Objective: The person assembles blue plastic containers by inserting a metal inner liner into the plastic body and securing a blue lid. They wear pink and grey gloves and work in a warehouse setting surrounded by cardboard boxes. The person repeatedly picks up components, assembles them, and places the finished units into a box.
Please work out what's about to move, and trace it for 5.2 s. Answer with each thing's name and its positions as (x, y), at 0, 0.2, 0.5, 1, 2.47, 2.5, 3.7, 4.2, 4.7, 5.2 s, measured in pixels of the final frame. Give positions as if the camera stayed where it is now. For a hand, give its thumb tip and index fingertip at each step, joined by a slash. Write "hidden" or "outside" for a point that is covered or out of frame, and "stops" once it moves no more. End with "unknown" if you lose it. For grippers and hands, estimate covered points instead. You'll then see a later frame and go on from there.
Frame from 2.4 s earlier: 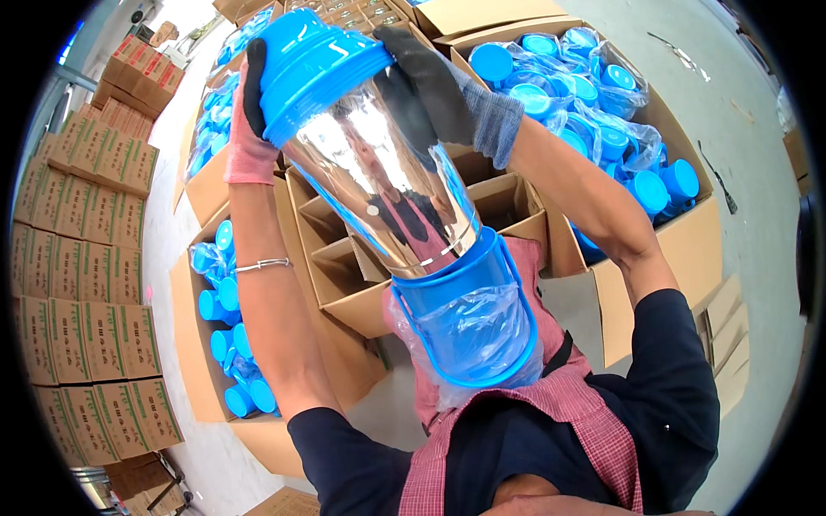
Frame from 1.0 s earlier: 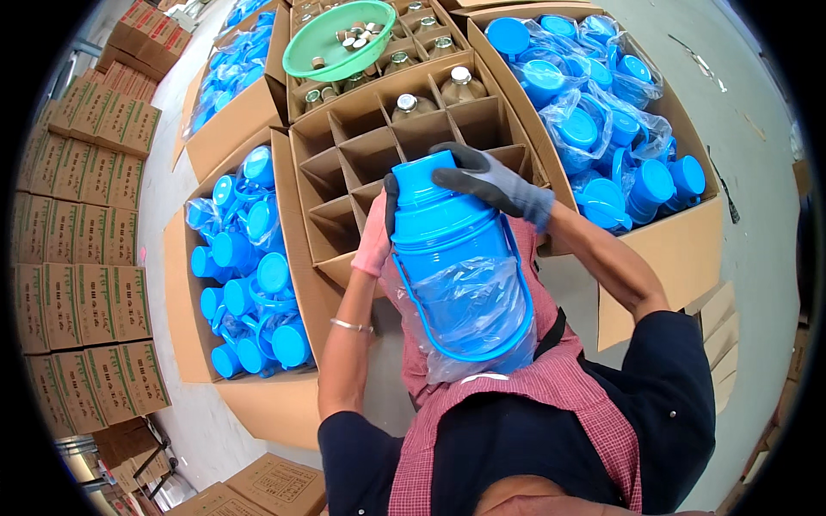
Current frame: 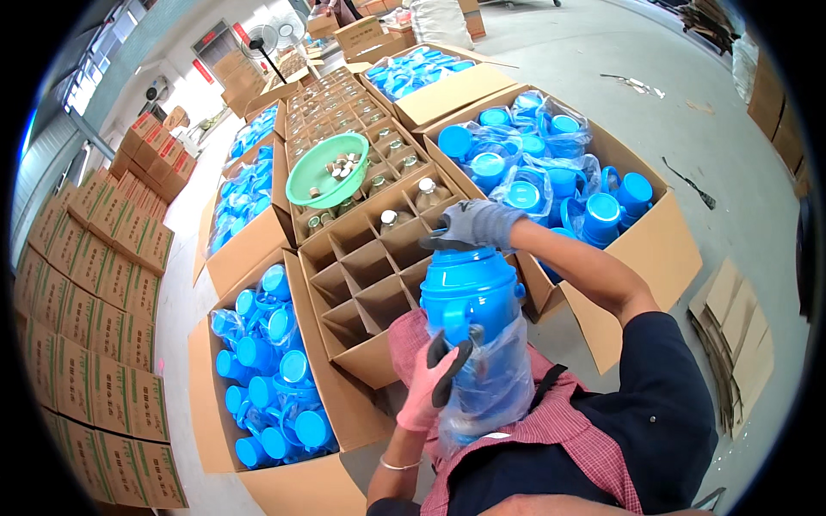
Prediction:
blue thermos body in plastic bag: (480, 355) (465, 368) (461, 373) (471, 355) (458, 359) (442, 360) (442, 344) (432, 327) (463, 324) (439, 205)
blue thermos shoulder lid: (467, 273) (453, 276) (452, 283) (461, 274) (436, 289) (432, 290) hidden hidden hidden (476, 318)
left hand: (448, 352)/(455, 337) (416, 357)/(436, 347) (429, 365)/(437, 347) (463, 364)/(450, 340) (447, 425)/(420, 363) (439, 416)/(410, 362) (367, 341)/(371, 334) (372, 341)/(374, 334) (388, 370)/(376, 359) (432, 303)/(424, 285)
right hand: (433, 245)/(445, 231) (435, 256)/(412, 239) (436, 256)/(425, 237) (433, 261)/(432, 243) (424, 282)/(405, 248) (428, 284)/(402, 249) (511, 311)/(484, 313) (512, 310)/(483, 297) (499, 272)/(490, 269) (500, 321)/(489, 256)

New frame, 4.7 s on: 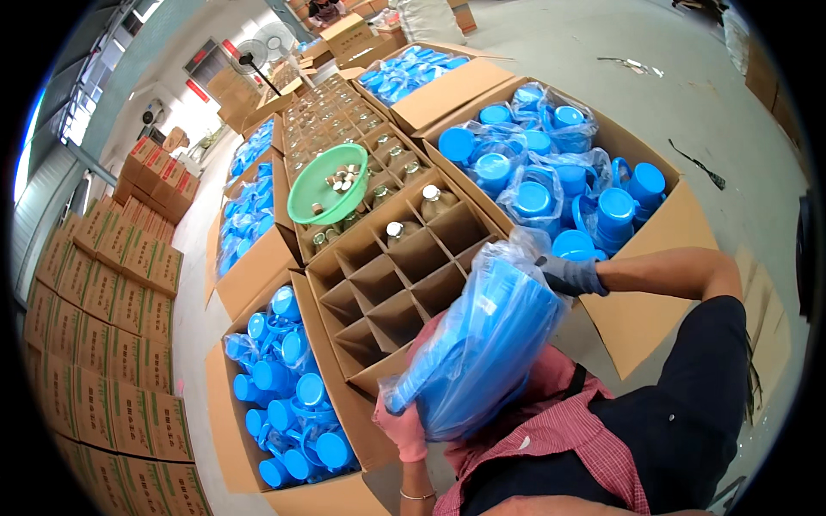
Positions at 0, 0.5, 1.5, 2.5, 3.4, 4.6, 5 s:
blue thermos body in plastic bag: (480, 342) (445, 221) (603, 166) (589, 174) stops
blue thermos shoulder lid: hidden (492, 339) (603, 141) (617, 148) (617, 148) hidden hidden
blue thermos body in plastic bag: (568, 193) (568, 193) (568, 193) (584, 95) (500, 362) (474, 359) (471, 362)
blue thermos shoulder lid: hidden hidden hidden hidden (460, 292) (416, 299) (422, 301)
blue thermos cup cap: (573, 178) (573, 178) (573, 178) hidden (434, 253) (602, 141) (594, 142)
left hand: (405, 391)/(393, 380) (447, 321)/(438, 301) (519, 284)/(517, 266) (446, 251)/(453, 240) (411, 402)/(414, 394) (383, 293)/(391, 285) (382, 290)/(404, 282)
right hand: (514, 284)/(505, 281) (517, 346)/(502, 280) (602, 155)/(588, 127) outside (459, 284)/(425, 273) (602, 159)/(604, 142) (431, 253)/(422, 231)

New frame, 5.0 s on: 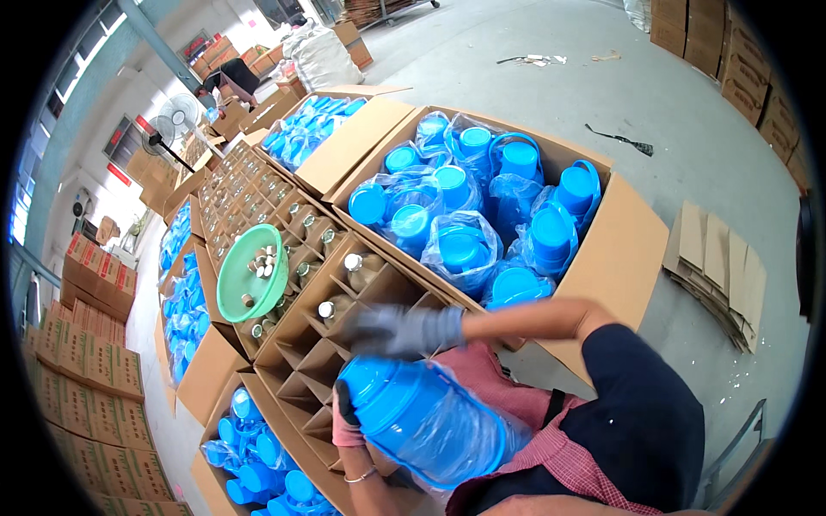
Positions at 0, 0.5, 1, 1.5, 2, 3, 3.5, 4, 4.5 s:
blue thermos shoulder lid: (377, 390) (373, 395) (373, 395) (359, 397) (359, 392) (327, 386) (318, 396) (280, 354) (309, 294)
shiny silver thermos liner: (334, 311) (334, 311) (334, 311) (334, 311) (334, 311) (329, 301) (307, 281) (313, 307) (308, 292)
left hand: (333, 386)/(353, 368) (319, 411)/(327, 395) (324, 411)/(329, 391) (348, 408)/(320, 365) (324, 405)/(316, 386) (339, 401)/(318, 401) (317, 418)/(305, 418) (268, 392)/(260, 384) (326, 311)/(271, 284)
right hand: (371, 341)/(356, 317) (370, 355)/(363, 334) (367, 353)/(356, 336) (354, 391)/(330, 370) (353, 373)/(340, 337) (330, 302)/(314, 280) (289, 204)/(278, 176) (319, 312)/(287, 270) (347, 240)/(333, 235)

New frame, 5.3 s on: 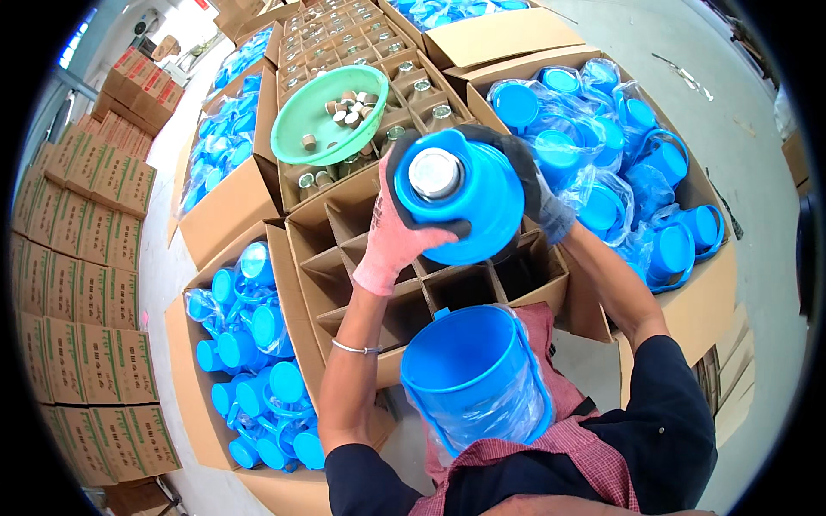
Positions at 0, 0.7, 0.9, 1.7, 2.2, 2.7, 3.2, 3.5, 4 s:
blue thermos body in plastic bag: (478, 381) (478, 381) (478, 381) (486, 399) (504, 397) (521, 390) (518, 415) (519, 412) (524, 397)
blue thermos shoulder lid: (458, 196) (355, 148) (397, 223) (454, 328) (489, 389) (544, 337) (569, 425) (557, 392) (548, 382)
shiny silver thermos liner: (439, 178) (412, 287) (438, 323) (429, 294) (472, 302) hidden hidden hidden hidden
left hand: (465, 233)/(406, 137) (276, 111)/(299, 91) (329, 191)/(357, 177) (423, 323)/(414, 298) (427, 340)/(453, 333) (518, 433)/(513, 397) (482, 468)/(504, 432) (495, 464)/(498, 422) (534, 463)/(510, 418)
right hand: (507, 133)/(464, 128) (407, 90)/(374, 123) (440, 174)/(409, 197) (438, 295)/(423, 270) (484, 382)/(452, 316) (531, 319)/(537, 273) (576, 421)/(543, 365) (556, 395)/(536, 316) (532, 370)/(514, 323)

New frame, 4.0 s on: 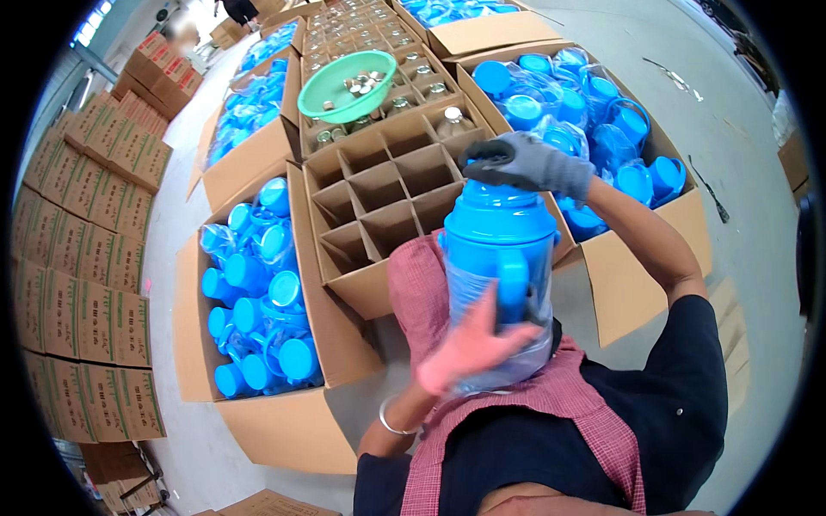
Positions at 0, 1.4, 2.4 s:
blue thermos body in plastic bag: (499, 303) (472, 328) (464, 281)
blue thermos shoulder lid: (499, 209) (451, 236) hidden
left hand: (504, 317)/(479, 283) (517, 316)/(525, 305) (396, 281)/(395, 271)
right hand: (479, 180)/(468, 162) (421, 227)/(406, 189) (527, 246)/(521, 232)

